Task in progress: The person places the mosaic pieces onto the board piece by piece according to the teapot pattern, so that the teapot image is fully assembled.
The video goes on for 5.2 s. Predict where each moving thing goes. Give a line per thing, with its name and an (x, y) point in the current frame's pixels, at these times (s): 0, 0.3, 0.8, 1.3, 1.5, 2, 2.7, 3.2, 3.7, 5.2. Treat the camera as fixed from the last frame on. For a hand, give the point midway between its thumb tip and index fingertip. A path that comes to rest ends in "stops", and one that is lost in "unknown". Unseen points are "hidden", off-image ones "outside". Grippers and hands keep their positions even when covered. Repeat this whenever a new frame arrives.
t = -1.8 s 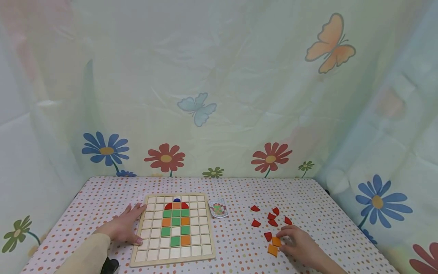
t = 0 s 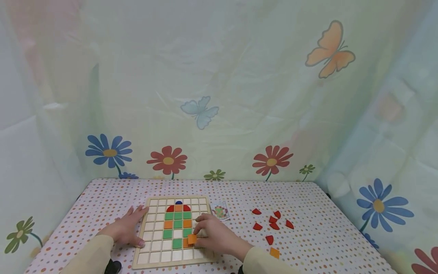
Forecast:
orange square tile: (192, 239) (179, 241) (169, 244) stops
right hand: (204, 242) (191, 244) (182, 246) (180, 247) (179, 247) (179, 246) (201, 235) (246, 231) (277, 246) (282, 252)

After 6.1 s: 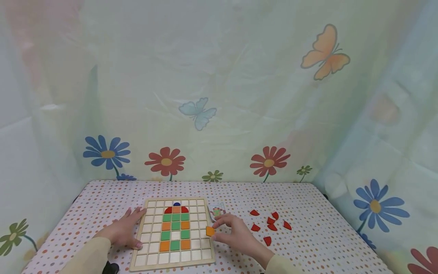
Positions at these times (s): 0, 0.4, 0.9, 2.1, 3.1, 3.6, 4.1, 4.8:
orange square tile: (210, 231) (189, 229) (178, 234) stops
right hand: (221, 233) (200, 233) (189, 235) (187, 235) (226, 217) (271, 210) (282, 223) (275, 241)

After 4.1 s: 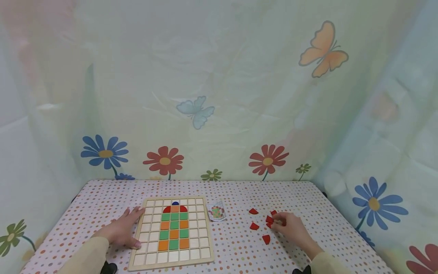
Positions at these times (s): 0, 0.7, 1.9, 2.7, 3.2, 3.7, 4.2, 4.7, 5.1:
red quarter-circle tile: (266, 239) (266, 239) (219, 218) (194, 214) stops
right hand: (281, 222) (274, 240) (228, 222) (203, 216) (201, 217) (202, 216) (206, 216) (212, 213) (238, 208)

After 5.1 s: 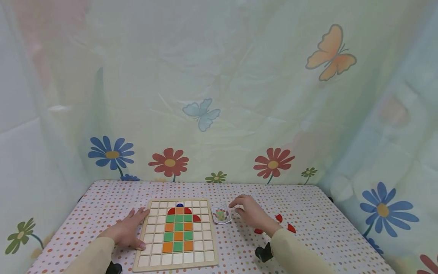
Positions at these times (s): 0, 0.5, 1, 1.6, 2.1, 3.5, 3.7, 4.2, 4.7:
red quarter-circle tile: (258, 231) (258, 231) (258, 229) (256, 227) (256, 228) (209, 223) (207, 224) stops
right hand: (242, 211) (268, 218) (266, 232) (264, 232) (266, 230) (218, 226) (217, 227) (215, 227) (218, 226)

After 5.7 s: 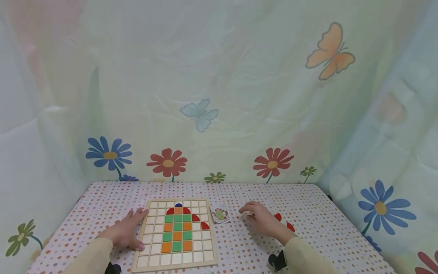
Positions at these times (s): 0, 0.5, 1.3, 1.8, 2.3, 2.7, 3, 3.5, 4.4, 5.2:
red quarter-circle tile: (257, 214) (257, 214) (256, 219) (254, 223) (253, 223) (249, 226) (250, 226) (249, 226) (217, 234) (206, 235)
right hand: (252, 217) (275, 219) (266, 220) (263, 224) (260, 226) (259, 228) (259, 228) (259, 229) (227, 237) (216, 237)

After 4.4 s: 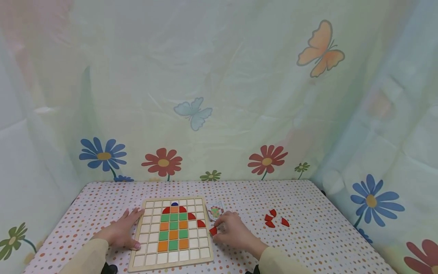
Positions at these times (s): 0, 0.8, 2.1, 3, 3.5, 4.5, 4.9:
red quarter-circle tile: (213, 231) (202, 232) stops
red quarter-circle tile: (270, 225) (270, 225) (270, 225) (270, 225) (268, 225) (253, 233) (236, 237)
right hand: (223, 234) (213, 234) (225, 224) (289, 217) (276, 226) (262, 236) (245, 240)

